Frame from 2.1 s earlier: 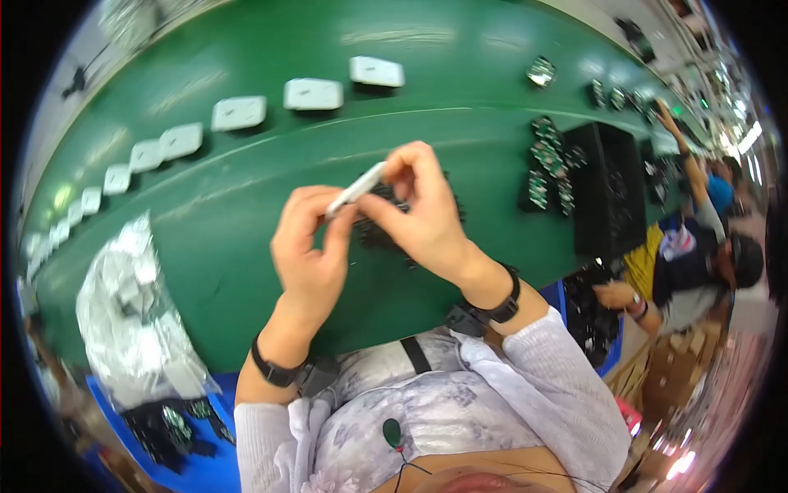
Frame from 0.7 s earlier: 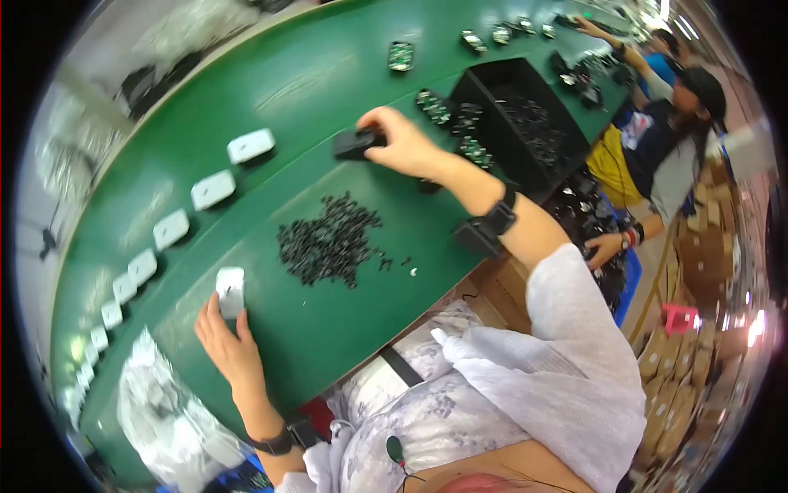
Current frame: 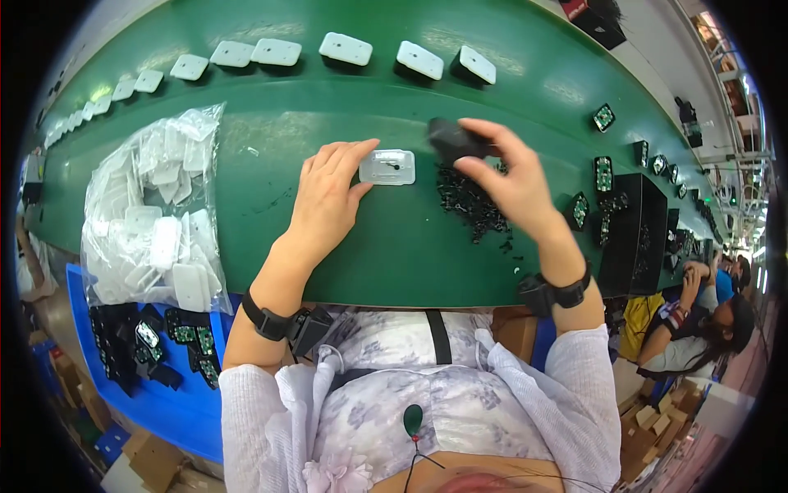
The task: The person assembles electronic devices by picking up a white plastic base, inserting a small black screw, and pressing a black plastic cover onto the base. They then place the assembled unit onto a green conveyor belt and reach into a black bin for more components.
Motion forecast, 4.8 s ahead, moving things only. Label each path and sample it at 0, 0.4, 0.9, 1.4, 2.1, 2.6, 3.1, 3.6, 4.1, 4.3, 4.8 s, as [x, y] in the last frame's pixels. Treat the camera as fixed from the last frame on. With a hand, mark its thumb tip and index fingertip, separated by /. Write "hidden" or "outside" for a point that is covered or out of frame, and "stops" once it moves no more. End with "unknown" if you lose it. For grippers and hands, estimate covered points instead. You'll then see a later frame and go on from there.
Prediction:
white plastic base: [388, 166] [390, 167] [392, 167] [395, 168] [423, 175] [392, 202] [392, 223] [412, 207] [521, 93] [511, 86] [494, 73]
black plastic cover: [458, 141] [383, 170] [393, 156] [373, 148] [409, 143] [385, 176] [384, 198] [400, 181] [515, 72] [497, 74] [486, 84]
left hand: [358, 181]/[373, 144] [343, 190]/[371, 156] [367, 181]/[372, 142] [382, 190]/[387, 174] [281, 204]/[263, 162] [382, 207]/[382, 193] [383, 234]/[379, 215] [406, 228]/[393, 188] [161, 207]/[147, 194] [166, 200]/[150, 181] [141, 190]/[136, 183]
right hand: [463, 162]/[466, 121] [402, 186]/[387, 153] [402, 161]/[397, 130] [393, 168]/[386, 135] [437, 163]/[428, 127] [429, 179]/[411, 157] [409, 224]/[398, 184] [437, 200]/[423, 158] [524, 86]/[525, 65] [505, 78]/[502, 66] [483, 62]/[477, 56]

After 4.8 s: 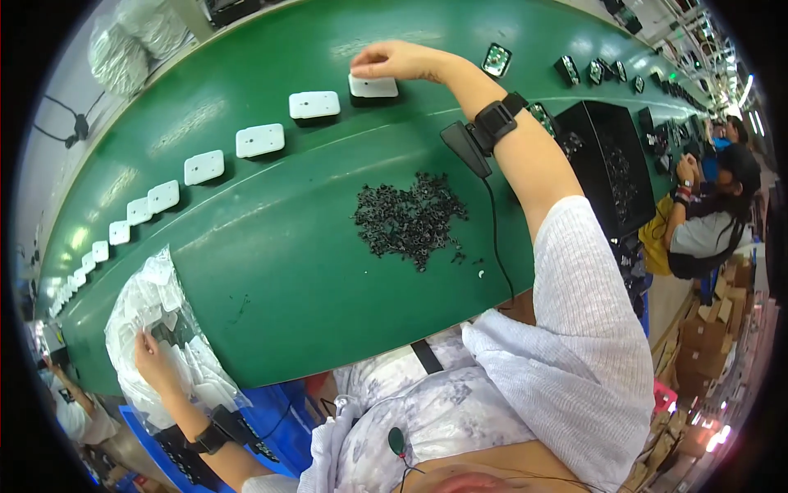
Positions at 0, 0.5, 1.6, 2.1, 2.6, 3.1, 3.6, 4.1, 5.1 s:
white plastic base: [373, 85] [346, 89] stops
black plastic cover: [373, 100] [345, 105] stops
white plastic base: hidden [140, 309] [366, 205] [363, 203] [371, 199] [371, 192] [383, 209] [296, 239] [302, 248]
black plastic cover: [496, 59] [496, 59] [496, 59] [496, 59] [496, 59] [496, 59] [496, 59] [471, 59] [305, 243]
small black screw: hidden hidden [366, 203] [367, 213] [390, 176] [369, 205] [322, 221] [288, 234] hidden
left hand: [148, 331]/[142, 326] [136, 318]/[138, 312] [359, 214]/[353, 190] [359, 215]/[363, 210] [370, 220]/[363, 208] [366, 215]/[367, 207] [373, 226]/[370, 220] [267, 216]/[278, 216] [295, 264]/[281, 224]
right hand: [356, 83]/[354, 76] [391, 187]/[394, 172] [378, 199]/[381, 199] [379, 210]/[378, 203] [403, 179]/[406, 171] [384, 202]/[392, 199] [387, 219]/[397, 200] [449, 41]/[481, 32] [333, 240]/[312, 222]

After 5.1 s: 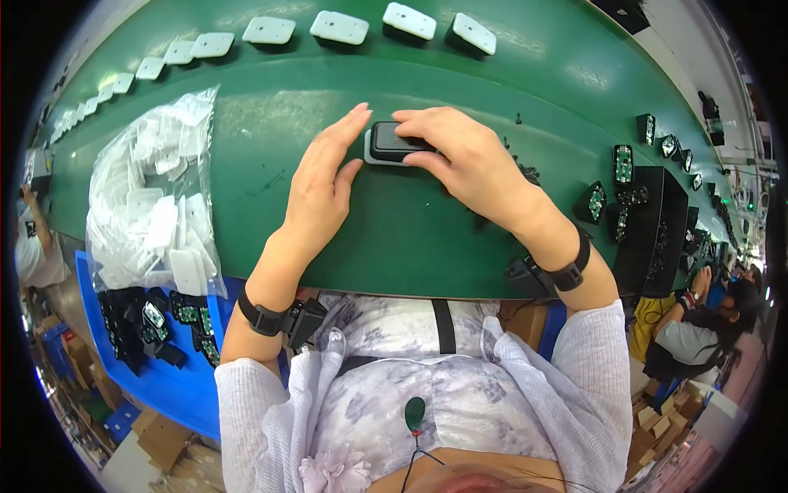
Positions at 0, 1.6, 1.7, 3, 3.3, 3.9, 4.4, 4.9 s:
white plastic base: [373, 150] [543, 57] [542, 57] [511, 36] stops
black plastic cover: [399, 141] [531, 38] [531, 39] [499, 45] stops
white plastic base: hidden hidden hidden [407, 133] [450, 146] [451, 183] [448, 141] [446, 164]
small black screw: hidden hidden hidden hidden [459, 152] [448, 161] [438, 152] [433, 164]
left hand: [353, 164]/[368, 114] [153, 175]/[147, 178] [154, 177]/[147, 182] [385, 124]/[394, 108] [443, 149]/[451, 135] [441, 167]/[447, 158] [435, 154]/[437, 146] [430, 166]/[436, 161]
right hand: [414, 158]/[405, 128] [545, 46]/[545, 38] [544, 47]/[544, 40] [505, 126]/[511, 114] [473, 144]/[486, 133] [465, 157]/[468, 143] [453, 159]/[461, 160] [448, 171]/[466, 162]

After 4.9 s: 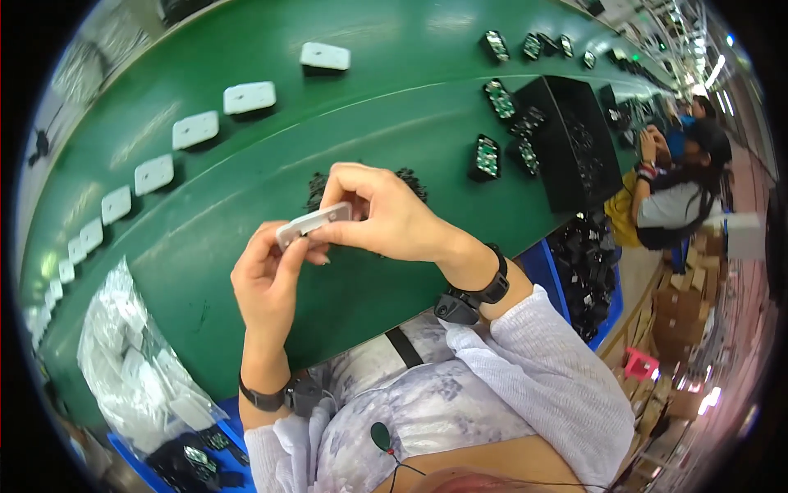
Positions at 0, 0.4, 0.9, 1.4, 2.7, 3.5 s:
white plastic base: [314, 226] [253, 232] [241, 240] [260, 244] [233, 240] [311, 148]
black plastic cover: [485, 158] [485, 158] [459, 145] [293, 216] [212, 219] [292, 115]
small black screw: [303, 233] [245, 227] [238, 235] [266, 238] hidden hidden
left hand: [301, 238]/[305, 229] [223, 216]/[233, 215] [251, 248]/[217, 226] [247, 267]/[229, 229] [247, 257]/[242, 245] [131, 330]/[121, 332]
right hand: [319, 231]/[331, 211] [425, 193]/[418, 160] [474, 152]/[475, 133] [330, 219]/[303, 196] [256, 239]/[241, 204] [317, 134]/[308, 90]

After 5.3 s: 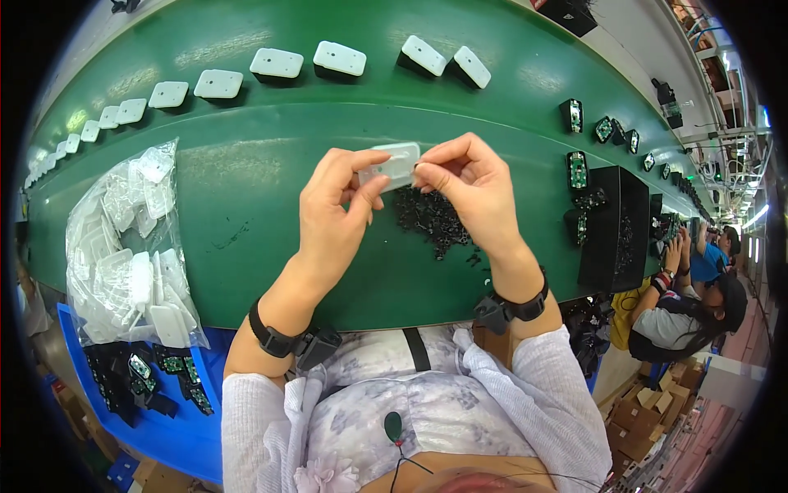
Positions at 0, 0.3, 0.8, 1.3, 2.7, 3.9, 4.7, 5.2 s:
white plastic base: [389, 166] [384, 161] [390, 156] [399, 167] [327, 175] hidden [284, 198] [491, 74]
black plastic cover: [571, 116] [571, 116] [571, 116] [571, 116] [536, 156] [307, 195] [245, 189] [484, 55]
small black screw: [415, 168] [388, 174] [387, 172] hidden [318, 175] hidden hidden hidden
left hand: [378, 179]/[383, 159] [381, 181]/[382, 174] [386, 185]/[384, 168] [382, 186]/[377, 185] [319, 196]/[318, 146] [304, 220]/[300, 175] [305, 210]/[309, 203] [113, 230]/[98, 234]
right hand: [424, 164]/[428, 162] [397, 175]/[400, 170] [402, 177]/[409, 171] [406, 170]/[429, 145] [529, 165]/[540, 142] [338, 192]/[315, 170] [293, 189]/[289, 136] [491, 72]/[497, 51]

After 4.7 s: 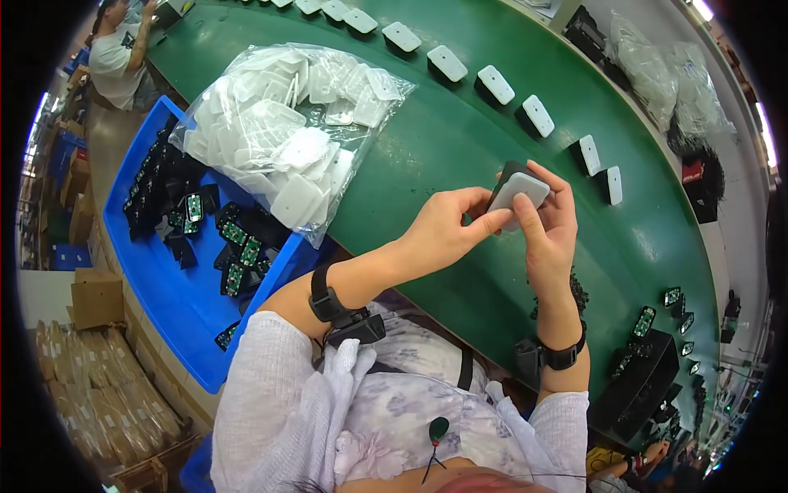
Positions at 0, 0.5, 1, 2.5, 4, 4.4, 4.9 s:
white plastic base: [518, 200] [639, 217] [630, 208] [642, 213] stops
black plastic cover: [508, 174] [641, 202] [618, 210] [632, 216] stops
white plastic base: hidden hidden hidden [557, 228] [567, 241] [565, 241] [461, 184]
black plastic cover: [644, 322] [644, 322] [644, 322] [644, 322] [644, 322] [644, 322] [639, 300]
small black screw: hidden hidden hidden [573, 237] hidden [561, 237] [464, 177]
left hand: [507, 216]/[498, 214] [290, 91]/[273, 82] [291, 81]/[283, 61] [546, 224]/[560, 218] [551, 241]/[551, 238] [555, 217]/[561, 218] [466, 159]/[473, 157]
right hand: [519, 199]/[530, 164] [637, 215]/[648, 204] [623, 199]/[621, 194] [573, 246]/[573, 243] [579, 247]/[590, 252] [561, 257]/[574, 254] [626, 303]/[643, 296]

